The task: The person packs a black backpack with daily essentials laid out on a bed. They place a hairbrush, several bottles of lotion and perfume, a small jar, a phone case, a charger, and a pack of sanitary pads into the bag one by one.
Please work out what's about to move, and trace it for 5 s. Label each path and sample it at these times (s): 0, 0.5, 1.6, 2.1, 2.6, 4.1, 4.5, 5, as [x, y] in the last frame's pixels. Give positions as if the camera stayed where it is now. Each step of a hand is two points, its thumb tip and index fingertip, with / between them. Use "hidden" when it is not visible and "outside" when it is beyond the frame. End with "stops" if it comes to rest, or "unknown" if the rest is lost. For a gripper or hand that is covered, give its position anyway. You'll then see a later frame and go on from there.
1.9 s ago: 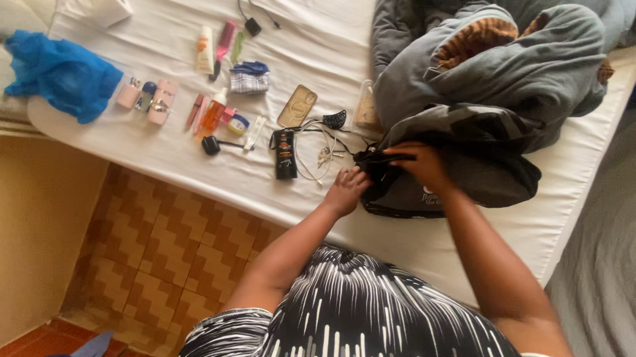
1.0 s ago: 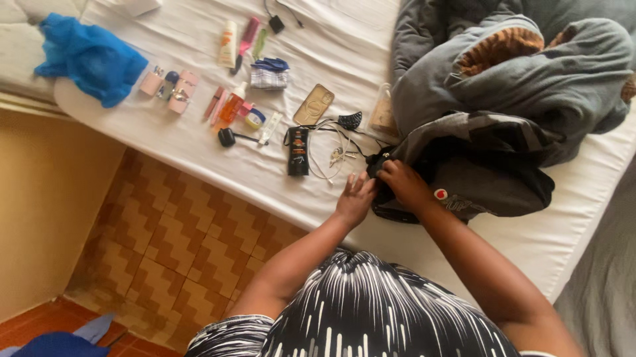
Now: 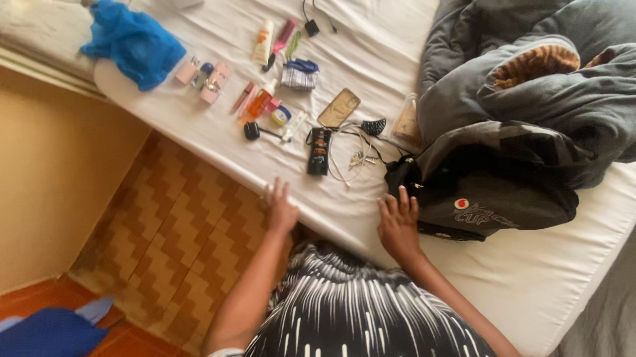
pink hairbrush: [280, 43] [280, 43] [280, 43] [280, 43] [284, 53] [185, 69] [197, 96] [216, 215]
green comb: [293, 45] [293, 45] [294, 60] [290, 54] [282, 63] [273, 71] [218, 94] [240, 193]
left hand: [295, 208]/[286, 183] [202, 193]/[196, 170] [173, 148]/[177, 140] [166, 131]/[171, 125] [169, 136]/[173, 128] [183, 102]/[191, 105] [196, 128]/[208, 126] [203, 241]/[220, 224]
right hand: [383, 221]/[382, 199] [286, 199]/[293, 171] [290, 74]/[302, 74] [287, 61]/[294, 64] [283, 66]/[286, 73] [255, 83]/[253, 82] [202, 131]/[205, 134] [219, 235]/[225, 234]

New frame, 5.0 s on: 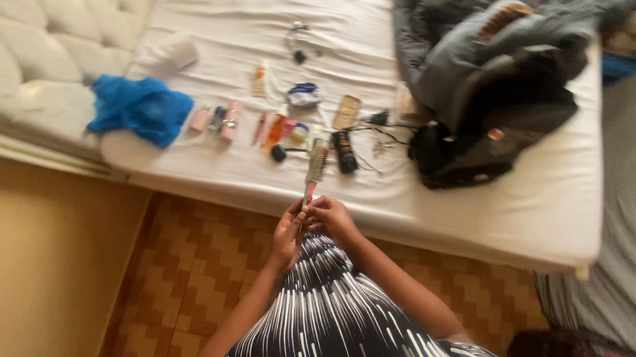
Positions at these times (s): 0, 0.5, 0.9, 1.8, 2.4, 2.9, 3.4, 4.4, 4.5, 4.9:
black and grey backpack: [492, 124] [492, 124] [492, 124] [492, 124] [471, 116] [472, 113] [518, 107] [539, 117] [533, 116] [521, 120]
pink hairbrush: [315, 178] [405, 220] [470, 220] [497, 204] [529, 188] [515, 184] [508, 168] [507, 186] [506, 186] [525, 181]
green comb: [314, 169] [351, 205] [485, 218] [486, 197] [524, 185] [514, 183] [531, 156] [525, 176] [530, 180] [548, 174]
left hand: [300, 213]/[303, 201] [372, 239]/[375, 229] [430, 247]/[432, 233] [403, 194]/[398, 199] [395, 181]/[395, 181] [398, 177]/[397, 183] [487, 176]/[485, 176] [475, 194]/[477, 188] [473, 195]/[473, 190] [474, 208]/[476, 204]
right hand: [308, 207]/[310, 208] [373, 232]/[376, 222] [435, 221]/[432, 221] [483, 219]/[480, 207] [516, 200]/[511, 189] [508, 197]/[503, 185] [488, 179]/[484, 172] [482, 192]/[485, 184] [495, 195]/[492, 184] [510, 189]/[512, 181]

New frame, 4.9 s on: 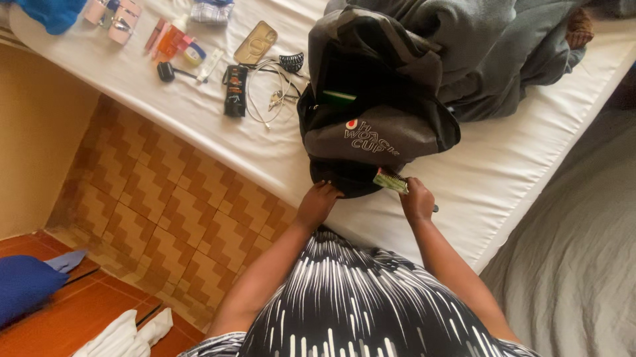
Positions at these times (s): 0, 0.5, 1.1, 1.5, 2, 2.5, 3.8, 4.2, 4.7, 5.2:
black and grey backpack: [376, 102] [372, 104] [378, 101] [378, 104] [376, 103] [374, 106] [374, 109] [373, 109] [370, 111] [364, 94]
pink hairbrush: [397, 185] [346, 158] [326, 170] [348, 178] [342, 178] [342, 178] [343, 179] [334, 179] [349, 180] [342, 174]
green comb: [391, 182] [332, 154] [316, 181] [326, 178] [332, 161] stops
left hand: [336, 200]/[341, 195] [336, 204]/[338, 202] [338, 205]/[344, 198] [335, 206]/[344, 199] [316, 190]/[316, 182] [315, 195]/[316, 185] [328, 186]/[328, 177] [362, 191]/[377, 179] [337, 180]/[345, 176] [335, 175]/[330, 170]
right hand: [401, 190]/[405, 182] [357, 163]/[350, 151] [340, 189]/[335, 172] [367, 178]/[365, 172] [381, 179]/[377, 177] [386, 184]/[383, 184] [392, 191]/[394, 195] [394, 192]/[394, 194] [392, 193]/[391, 196] [393, 182]/[390, 184]

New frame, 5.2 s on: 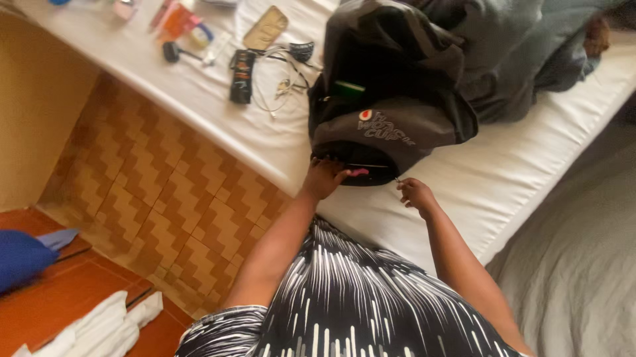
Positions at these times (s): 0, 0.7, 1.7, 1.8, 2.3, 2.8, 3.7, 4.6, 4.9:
black and grey backpack: [390, 94] [384, 71] [386, 123] stops
pink hairbrush: [355, 173] [340, 161] stops
slim light pink cosmetic tube: [170, 13] [170, 13] [170, 13] [170, 13] [170, 13] [170, 13] [137, 9] [315, 153] [351, 156]
left hand: [348, 173]/[342, 167] [325, 172]/[318, 147] [149, 141]/[134, 112] [153, 140]/[149, 117] [124, 104]/[125, 89] [119, 59]/[129, 52] outside [178, 33]/[199, 45] [182, 34]/[202, 44]
right hand: [403, 186]/[400, 187] [397, 161]/[392, 163] [204, 137]/[191, 107] [205, 129]/[193, 99] [192, 54]/[185, 31] [189, 51]/[200, 47] [126, 12]/[118, 19] [303, 149]/[308, 146] [321, 156]/[322, 155]

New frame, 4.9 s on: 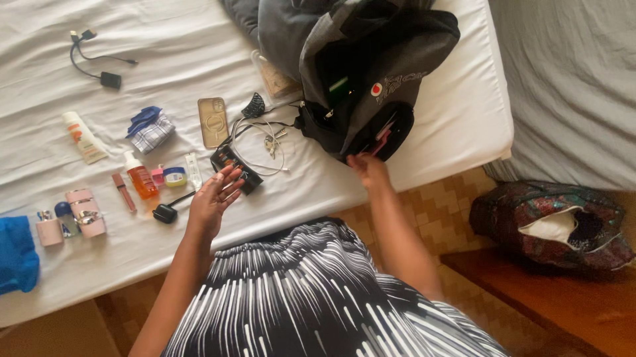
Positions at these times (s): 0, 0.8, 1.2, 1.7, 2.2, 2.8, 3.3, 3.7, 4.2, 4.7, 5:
dusky pink lip gloss tube: [124, 192] [124, 192] [128, 179] [112, 224] [313, 157] [373, 154] [387, 136] hidden hidden hidden hidden
small yellow and white tube: [194, 171] [194, 171] [194, 171] [194, 171] [194, 171] [194, 171] [194, 171] [194, 171] [190, 162] [122, 193] [90, 249]
left hand: [219, 176]/[231, 168] [155, 227]/[162, 220] [94, 276]/[101, 266] [115, 223]/[125, 214] [180, 199]/[191, 189] [191, 197]/[196, 186] [166, 213]/[171, 203] [110, 231]/[116, 221] [87, 223]/[92, 215] [129, 196]/[144, 187] [138, 233]/[156, 236]
right hand: [363, 153]/[361, 152] [196, 189]/[196, 186] [154, 192]/[170, 186] [164, 223]/[165, 228] [318, 177]/[317, 174] [367, 168]/[363, 168] [321, 169]/[315, 166] [222, 185]/[221, 181] [204, 173]/[212, 168] [163, 169]/[166, 174] [129, 207]/[142, 212]

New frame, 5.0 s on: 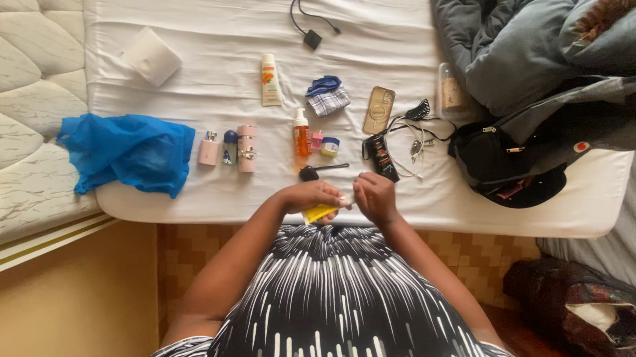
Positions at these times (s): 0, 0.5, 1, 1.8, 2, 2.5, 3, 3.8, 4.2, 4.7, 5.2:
black and grey backpack: [545, 142] [545, 142] [545, 142] [545, 142] [545, 142] [545, 142] [545, 142] [545, 142] [545, 142] [545, 142] [540, 116]
small yellow and white tube: [326, 208] [347, 200] [374, 196] [502, 212] [508, 216] [556, 183] stops
white and orange lotion tube: [270, 80] [270, 80] [270, 80] [270, 80] [270, 80] [270, 80] [270, 80] [273, 71] [323, 156] [533, 264] outside
left hand: [342, 203]/[346, 209] [354, 205]/[346, 198] [369, 195]/[361, 206] [486, 233]/[480, 208] [478, 225]/[474, 205] [432, 223]/[426, 208] [350, 228]/[340, 215] [271, 211]/[262, 203] [306, 156]/[300, 147] [494, 260]/[482, 226] [551, 142]/[531, 115]
right hand: [357, 181]/[359, 188] [356, 184]/[358, 193] [376, 174]/[374, 192] [478, 223]/[476, 221] [482, 229]/[479, 226] [469, 200]/[464, 198] [374, 167]/[366, 163] [274, 95]/[288, 92] [345, 151]/[343, 152] [515, 243]/[500, 237] [634, 275]/[620, 267]

